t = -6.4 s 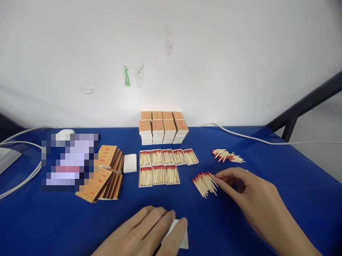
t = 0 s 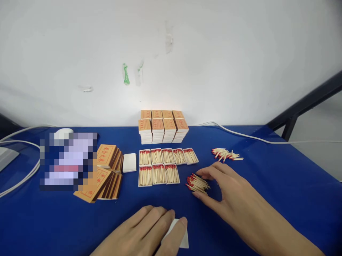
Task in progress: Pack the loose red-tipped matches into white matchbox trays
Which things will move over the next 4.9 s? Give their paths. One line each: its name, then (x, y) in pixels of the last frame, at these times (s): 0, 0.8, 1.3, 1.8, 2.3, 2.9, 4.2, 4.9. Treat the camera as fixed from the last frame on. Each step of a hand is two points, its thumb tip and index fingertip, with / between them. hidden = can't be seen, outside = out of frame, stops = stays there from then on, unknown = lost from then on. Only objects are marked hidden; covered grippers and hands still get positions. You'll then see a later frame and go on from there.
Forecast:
bunch of red-tipped matches: (198, 183) (198, 190) (200, 195) (202, 198) (204, 191) (175, 220) (178, 216) (177, 215)
white matchbox tray: (177, 234) (177, 234) (177, 234) (177, 234) (177, 234) (172, 226) (178, 216) (176, 214)
right hand: (196, 186)/(195, 179) (205, 191)/(198, 193) (204, 196)/(198, 198) (207, 199)/(203, 206) (208, 195)/(207, 199) (189, 224)/(180, 231) (182, 227)/(179, 223) (180, 224)/(177, 218)

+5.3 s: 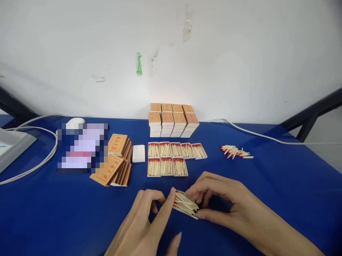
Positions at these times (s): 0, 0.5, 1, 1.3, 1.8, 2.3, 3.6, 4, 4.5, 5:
bunch of red-tipped matches: (185, 204) (186, 204) (186, 207) (184, 209) (182, 208) (182, 210) stops
white matchbox tray: (185, 204) (185, 203) (184, 205) (183, 208) (181, 208) (182, 210) stops
single red-tipped match: hidden hidden hidden hidden hidden (182, 219) (177, 233) (177, 233) (178, 239) hidden
single red-tipped match: hidden hidden hidden hidden hidden hidden (182, 229) (192, 244) (195, 233) (197, 224)
left hand: (160, 222)/(178, 189) (166, 214)/(182, 187) (163, 212)/(189, 201) (167, 211)/(187, 201) (170, 210)/(185, 197) (168, 212)/(187, 199) (166, 214)/(189, 200) (162, 218)/(183, 204) (176, 229)/(171, 243) (169, 220)/(177, 226)
right hand: (189, 214)/(186, 204) (193, 218)/(189, 202) (187, 213)/(192, 209) (184, 217)/(194, 213) (186, 214)/(194, 201) (184, 215)/(188, 202) (184, 233)/(188, 207) (185, 237)/(189, 210) unknown

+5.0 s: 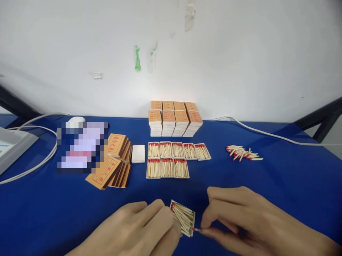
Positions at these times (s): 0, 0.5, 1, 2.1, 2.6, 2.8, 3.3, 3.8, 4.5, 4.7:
bunch of red-tipped matches: (183, 218) (181, 218) (182, 220) (182, 218) (182, 220) (183, 218) (179, 214) (186, 208) stops
white matchbox tray: (182, 218) (181, 218) (182, 220) (183, 219) (182, 220) (183, 219) (180, 214) (186, 208) stops
left hand: (168, 227)/(176, 232) (185, 233)/(179, 199) (173, 227)/(178, 210) (172, 227)/(176, 212) (167, 227)/(173, 215) (168, 223)/(175, 211) (170, 229)/(171, 189) (170, 211)/(167, 193) (163, 205)/(168, 196) (163, 203)/(167, 196)
right hand: (201, 228)/(206, 238) (184, 211)/(193, 222) (186, 205)/(190, 221) (180, 218)/(182, 207) (180, 212)/(183, 214) (182, 236)/(180, 216) (185, 226)/(180, 213) (183, 217)/(177, 200) (183, 212)/(184, 197) (185, 216)/(193, 211)

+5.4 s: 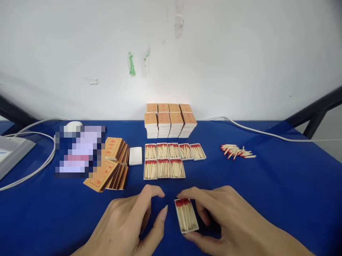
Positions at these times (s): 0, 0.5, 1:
bunch of red-tipped matches: (186, 215) (198, 178) (190, 170)
white matchbox tray: (186, 215) (198, 179) (190, 170)
right hand: (189, 227)/(179, 206) (201, 187)/(196, 165) (196, 177)/(188, 157)

